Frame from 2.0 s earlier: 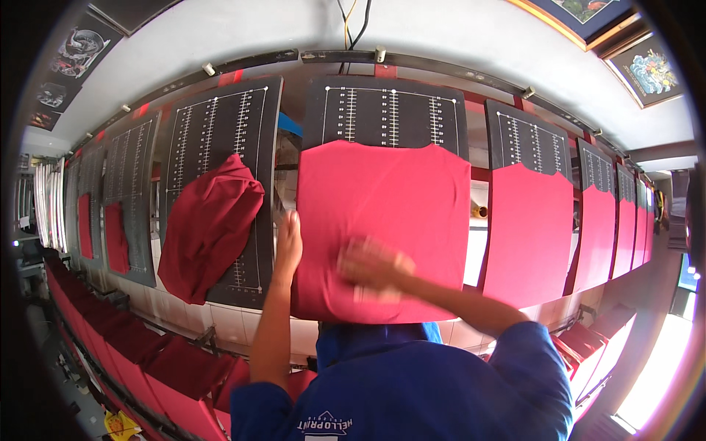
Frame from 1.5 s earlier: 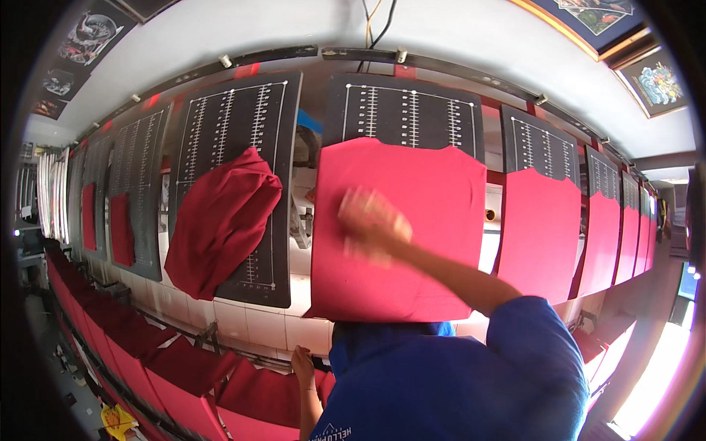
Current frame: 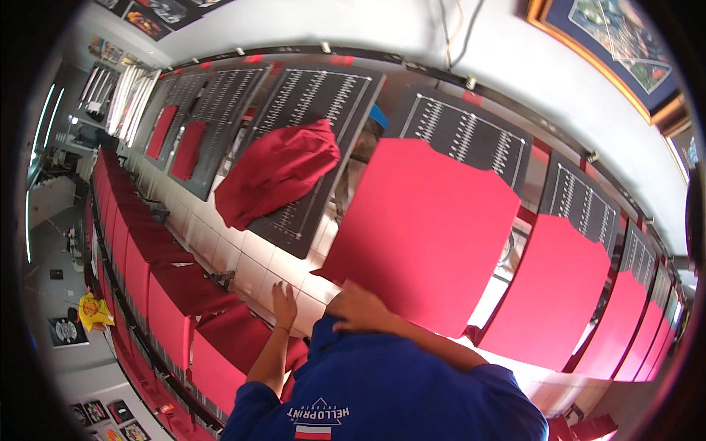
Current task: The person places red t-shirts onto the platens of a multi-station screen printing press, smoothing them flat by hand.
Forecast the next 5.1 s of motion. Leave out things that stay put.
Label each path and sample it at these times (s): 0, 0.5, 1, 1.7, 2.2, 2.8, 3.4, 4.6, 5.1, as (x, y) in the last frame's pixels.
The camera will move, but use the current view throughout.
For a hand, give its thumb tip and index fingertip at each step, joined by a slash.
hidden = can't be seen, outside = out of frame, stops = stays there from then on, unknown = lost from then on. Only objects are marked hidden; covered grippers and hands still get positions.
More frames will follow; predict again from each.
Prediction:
red t-shirt: (276, 171) (276, 171) (269, 190) (220, 198) (237, 71) (270, 166) (282, 179) (293, 181) (293, 178)
left hand: (288, 284)/(282, 281) (228, 211)/(236, 210) (228, 221)/(240, 217) (151, 178)/(159, 164) (113, 110)/(122, 107) (199, 209)/(202, 222) (221, 214)/(225, 220) (264, 118)/(265, 122) (263, 113)/(263, 118)
right hand: (338, 315)/(336, 290) (288, 207)/(295, 213) (309, 215)/(307, 207) (326, 265)/(332, 253) (377, 0)/(368, 0) (339, 256)/(342, 254) (318, 276)/(325, 272) (374, 152)/(377, 153) (385, 138)/(388, 142)

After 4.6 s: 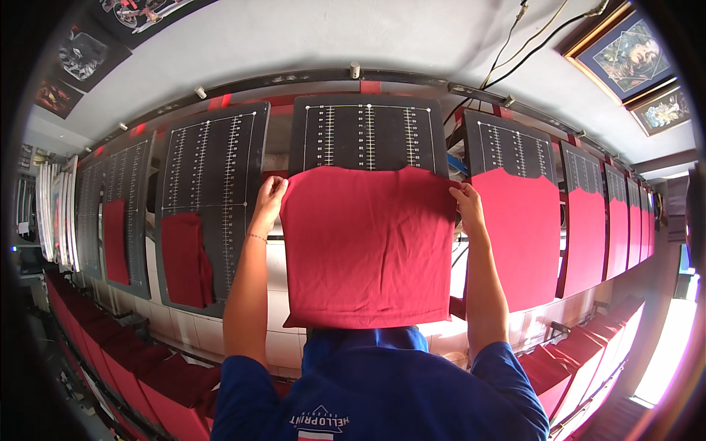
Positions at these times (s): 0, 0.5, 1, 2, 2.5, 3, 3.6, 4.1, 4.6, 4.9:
left hand: (285, 180)/(286, 185) (282, 174)/(280, 181) (280, 171)/(277, 180) (305, 172)/(289, 155) (280, 302)/(293, 302) (282, 304)/(295, 305) (287, 310)/(298, 310) (287, 331)/(275, 321) (321, 230)/(295, 206) (323, 169)/(293, 153)
right hand: (451, 187)/(450, 187) (456, 170)/(455, 172) (454, 170)/(455, 172) (444, 168)/(450, 152) (451, 302)/(437, 297) (447, 302)/(450, 291) (336, 284)/(328, 255) (289, 280)/(275, 252) (405, 223)/(423, 198) (395, 284)/(385, 258)

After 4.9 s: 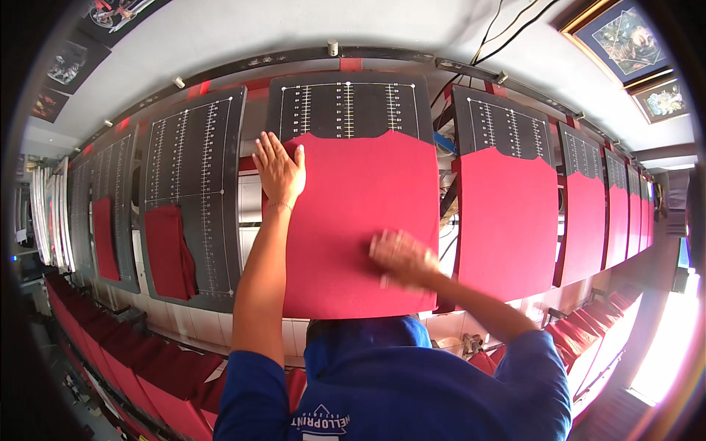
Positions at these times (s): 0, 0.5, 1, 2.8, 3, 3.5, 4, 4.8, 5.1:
red t-shirt: (170, 251) (170, 251) (164, 243) (146, 325) (131, 235) (118, 231) (200, 217) (216, 235) (210, 229)
left hand: (307, 149)/(277, 133) (284, 303)/(262, 287) (191, 247)/(185, 245) (95, 302)/(101, 290) (71, 191)/(76, 179) (86, 256)/(89, 257) (159, 289)/(162, 294) (165, 293)/(174, 295) (158, 248)/(164, 242)
right hand: (383, 270)/(373, 243) (390, 276)/(403, 242) (249, 256)/(248, 226) (268, 353)/(274, 317) (199, 176)/(207, 156) (222, 262)/(255, 237) (285, 301)/(283, 298) (299, 316)/(297, 316) (288, 261)/(289, 259)

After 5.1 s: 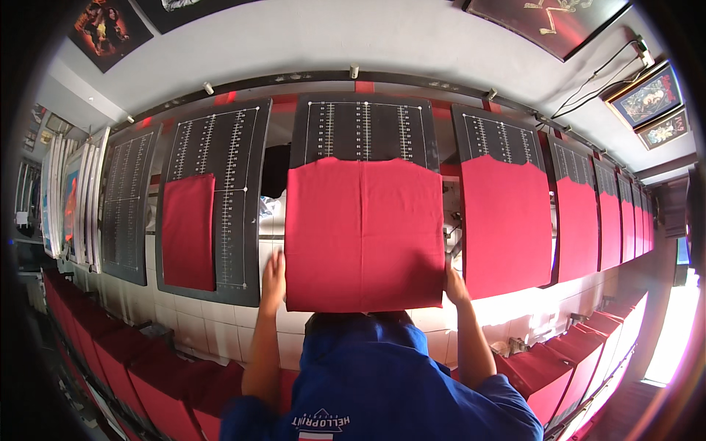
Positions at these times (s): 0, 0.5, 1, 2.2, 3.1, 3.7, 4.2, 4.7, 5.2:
left hand: (283, 256)/(284, 250) (295, 174)/(287, 173) (294, 162)/(285, 169) (278, 297)/(284, 305) (283, 259)/(298, 261) (275, 266)/(280, 271) (270, 327)/(266, 322) (337, 287)/(320, 264) (370, 201)/(352, 176)
right hand: (451, 260)/(438, 262) (443, 181)/(444, 181) (447, 169)/(447, 174) (447, 300)/(446, 307) (419, 252)/(422, 231) (349, 265)/(340, 236) (309, 228)/(308, 195) (337, 194)/(345, 163) (408, 286)/(406, 253)

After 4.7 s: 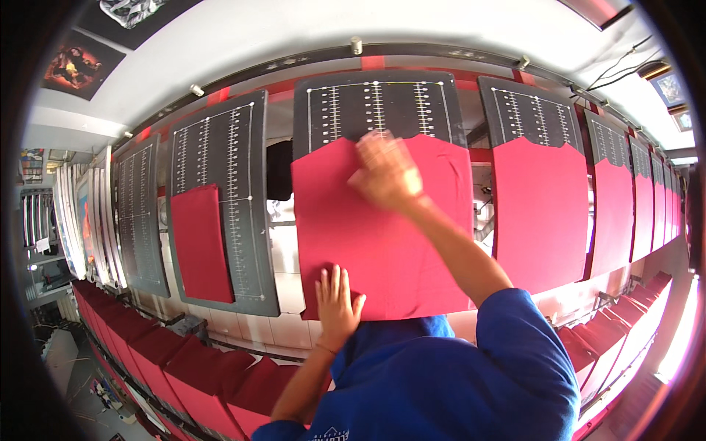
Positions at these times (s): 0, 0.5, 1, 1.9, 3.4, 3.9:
red t-shirt: (201, 244) (201, 244) (201, 244) (201, 244) (206, 280) (170, 294)
left hand: (360, 293)/(342, 269) (393, 198)/(371, 172) (317, 247)/(292, 231) (195, 278)/(186, 273) (176, 273)/(183, 260) (135, 261)/(135, 260)
right hand: (356, 191)/(362, 156) (437, 285)/(435, 250) (395, 294)/(398, 261) (352, 290)/(366, 258) (226, 301)/(227, 289) (179, 262)/(178, 255)

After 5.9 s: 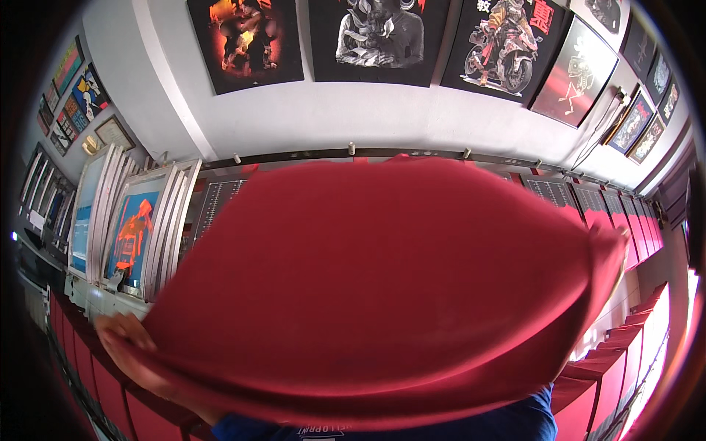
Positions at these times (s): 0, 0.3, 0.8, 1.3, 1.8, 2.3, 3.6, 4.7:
red t-shirt: (370, 281) (369, 265) (371, 256) (363, 276) (370, 286) (366, 276) (366, 268) (367, 279)
left hand: (102, 330)/(123, 334) (231, 339)/(232, 349) (295, 304)/(304, 304) (280, 363)/(285, 362) (304, 346)/(302, 344) (292, 227)/(297, 230) (308, 216)/(302, 212) (284, 310)/(297, 304)
right hand: (613, 247)/(607, 236) (517, 297)/(512, 296) (445, 295)/(441, 295) (451, 349)/(448, 350) (441, 335)/(436, 339) (439, 229)/(434, 232) (424, 216)/(433, 209) (447, 312)/(436, 313)

